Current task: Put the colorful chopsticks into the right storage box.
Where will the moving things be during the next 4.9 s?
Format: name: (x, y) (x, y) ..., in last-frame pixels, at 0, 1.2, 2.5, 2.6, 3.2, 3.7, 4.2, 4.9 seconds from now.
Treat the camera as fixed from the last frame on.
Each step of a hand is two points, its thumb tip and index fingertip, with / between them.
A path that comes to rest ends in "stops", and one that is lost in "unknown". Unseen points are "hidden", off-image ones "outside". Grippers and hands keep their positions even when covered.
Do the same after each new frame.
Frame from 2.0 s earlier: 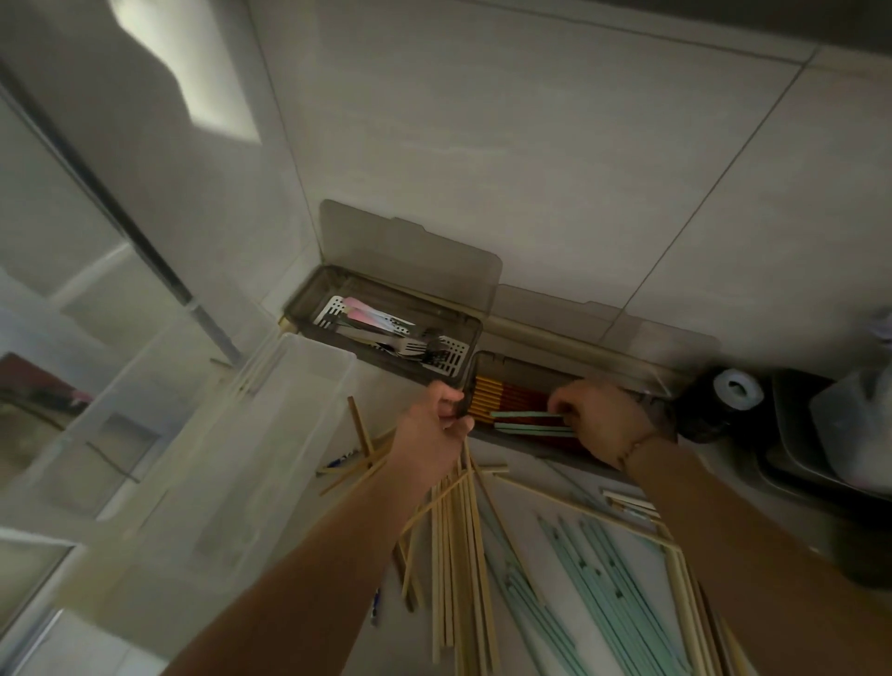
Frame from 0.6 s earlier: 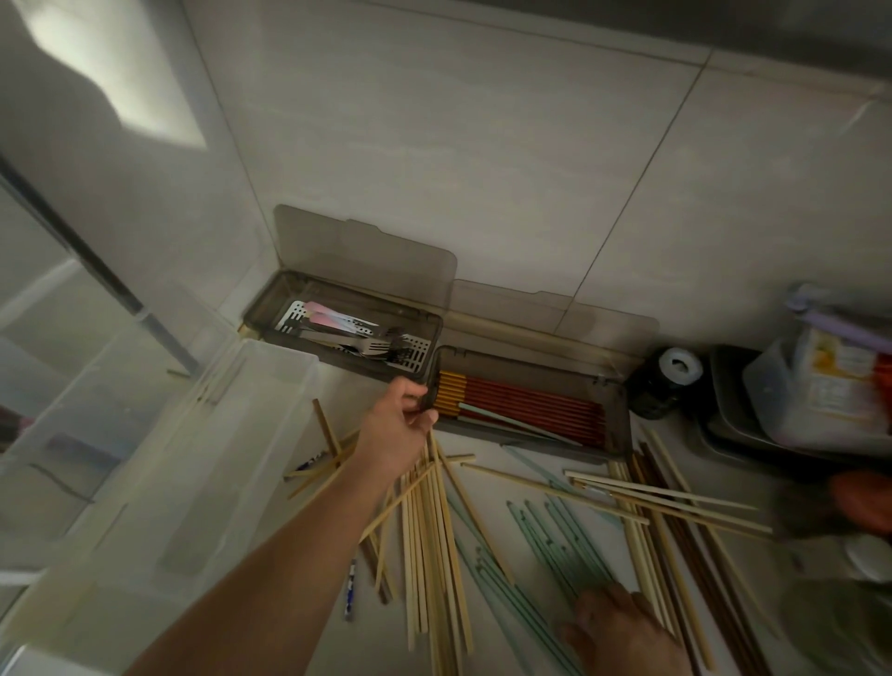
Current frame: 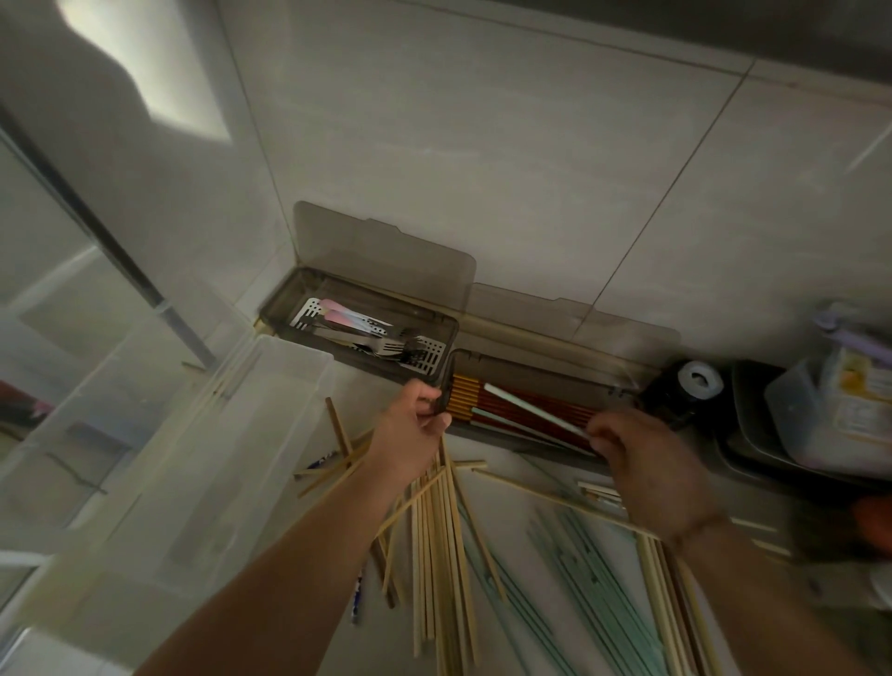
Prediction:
mint green chopstick: (544, 414) (526, 419) hidden hidden hidden hidden hidden hidden
mint green chopstick: hidden (561, 585) (506, 412) (508, 411) (521, 415) (521, 415) (521, 415) hidden
mint green chopstick: hidden hidden hidden hidden (535, 614) (536, 601) (596, 402) (486, 404)
right hand: (597, 440)/(590, 440) (558, 618)/(575, 611) (529, 414)/(524, 406) (536, 416)/(533, 409) outside/(526, 654) (577, 646)/(574, 637) (625, 412)/(621, 395) (499, 399)/(483, 387)

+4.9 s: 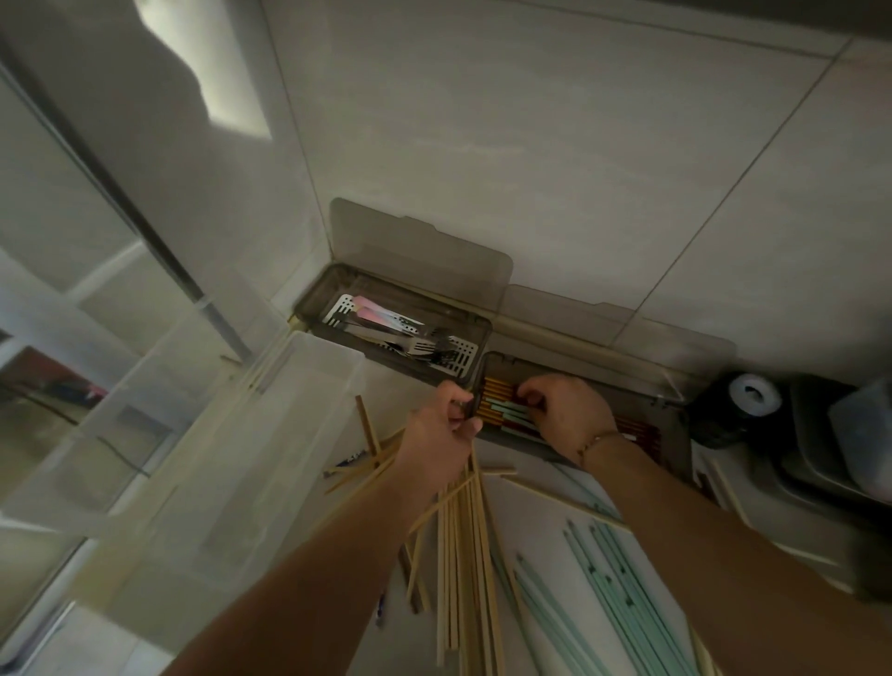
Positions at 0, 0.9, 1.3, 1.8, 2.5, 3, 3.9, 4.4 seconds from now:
mint green chopstick: (519, 410) (574, 425) hidden hidden hidden hidden hidden hidden
mint green chopstick: hidden (570, 637) (592, 446) (550, 404) (564, 411) (564, 411) hidden hidden
mint green chopstick: hidden hidden hidden hidden (564, 645) (630, 605) (556, 425) hidden
right hand: (532, 406)/(516, 392) (579, 673)/(578, 658) (653, 491)/(633, 488) (609, 428)/(578, 415) outside (626, 661)/(634, 651) (591, 435)/(589, 431) (558, 664)/(558, 627)

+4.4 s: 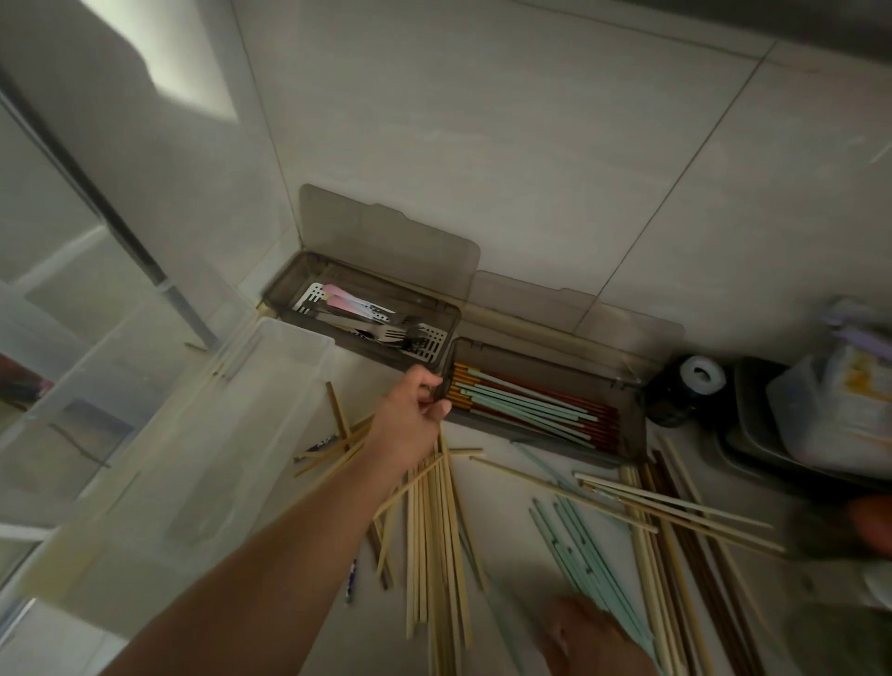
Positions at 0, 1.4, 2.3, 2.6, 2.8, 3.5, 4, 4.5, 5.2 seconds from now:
mint green chopstick: (530, 613) (519, 404) hidden hidden hidden hidden hidden hidden hidden
mint green chopstick: (496, 616) (496, 616) (539, 627) (597, 534) (580, 420) (528, 408) hidden hidden hidden
mint green chopstick: hidden hidden hidden hidden hidden hidden (574, 570) (569, 500) (522, 388)
right hand: (522, 628)/(522, 595) (557, 413)/(550, 409) (557, 625)/(577, 659) (673, 586)/(644, 586) (619, 443)/(614, 435) (563, 418)/(561, 416) (561, 624)/(599, 629) (587, 547)/(585, 545) (564, 409)/(559, 405)

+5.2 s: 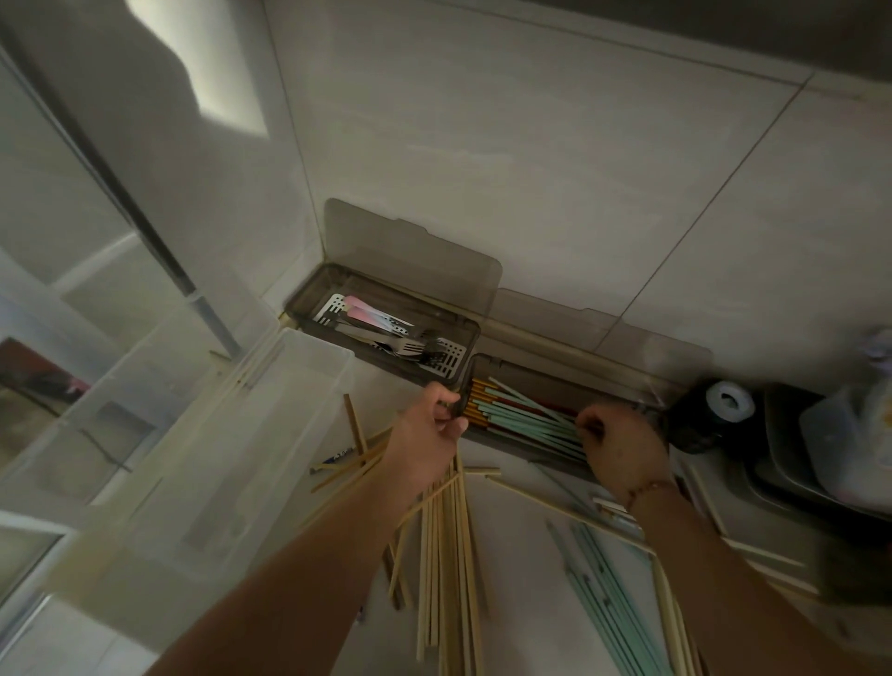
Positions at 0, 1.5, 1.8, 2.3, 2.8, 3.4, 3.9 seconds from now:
mint green chopstick: hidden (568, 530) (544, 410) (545, 424) hidden hidden hidden
mint green chopstick: hidden (573, 625) (573, 625) (573, 625) (569, 620) (572, 423) (535, 420)
right hand: (583, 430)/(578, 427) (584, 572)/(579, 560) (594, 434)/(570, 422) (594, 449)/(580, 437) (583, 631)/(571, 629) (614, 445)/(584, 433) (571, 431)/(551, 420)

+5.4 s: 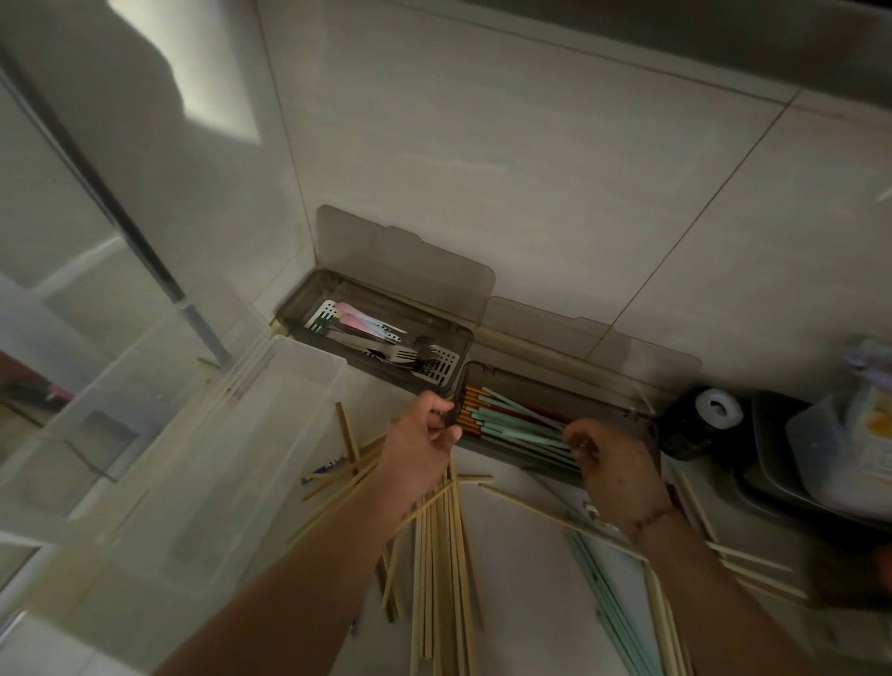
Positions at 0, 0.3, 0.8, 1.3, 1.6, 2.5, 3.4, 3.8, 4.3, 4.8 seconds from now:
mint green chopstick: hidden hidden hidden (625, 658) (599, 636) (531, 412) (544, 411) hidden hidden hidden
mint green chopstick: hidden hidden hidden hidden hidden hidden (571, 597) (550, 429) (539, 425) hidden
right hand: (583, 452)/(564, 445) (557, 454)/(548, 446) (613, 629)/(617, 609) outside (629, 666)/(625, 644) (570, 432)/(550, 425) outside/(607, 674) (608, 462)/(589, 456) (588, 453)/(580, 447) (619, 621)/(620, 631)

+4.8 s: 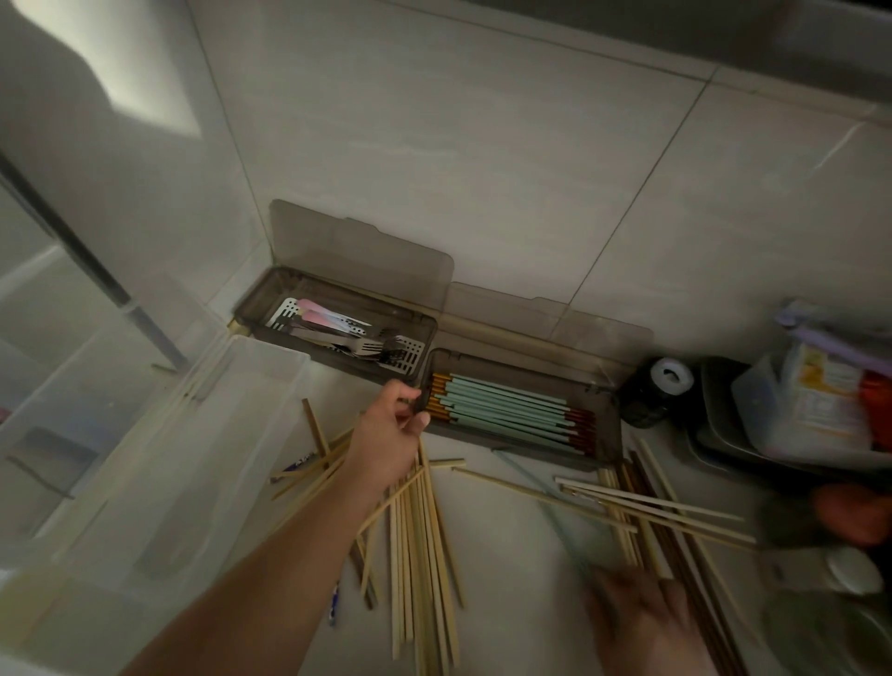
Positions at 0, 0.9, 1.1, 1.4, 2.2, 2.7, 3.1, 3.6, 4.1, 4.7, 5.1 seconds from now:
mint green chopstick: (571, 551) (513, 403) (502, 406) hidden hidden hidden hidden hidden hidden hidden hidden
mint green chopstick: hidden (546, 580) (546, 580) (546, 580) (543, 557) (507, 400) (504, 405) hidden hidden hidden hidden
mint green chopstick: hidden (592, 613) (592, 613) (592, 613) (592, 613) (592, 613) (592, 613) (599, 614) (594, 584) (499, 401) (505, 405)
right hand: (589, 581)/(591, 592) (546, 413)/(543, 406) (523, 406)/(518, 399) (552, 417)/(549, 410) (563, 556)/(550, 558) (534, 404)/(525, 406) (540, 416)/(537, 413) (611, 658)/(615, 641) (608, 625)/(613, 614) (528, 414)/(514, 413) (550, 448)/(543, 445)

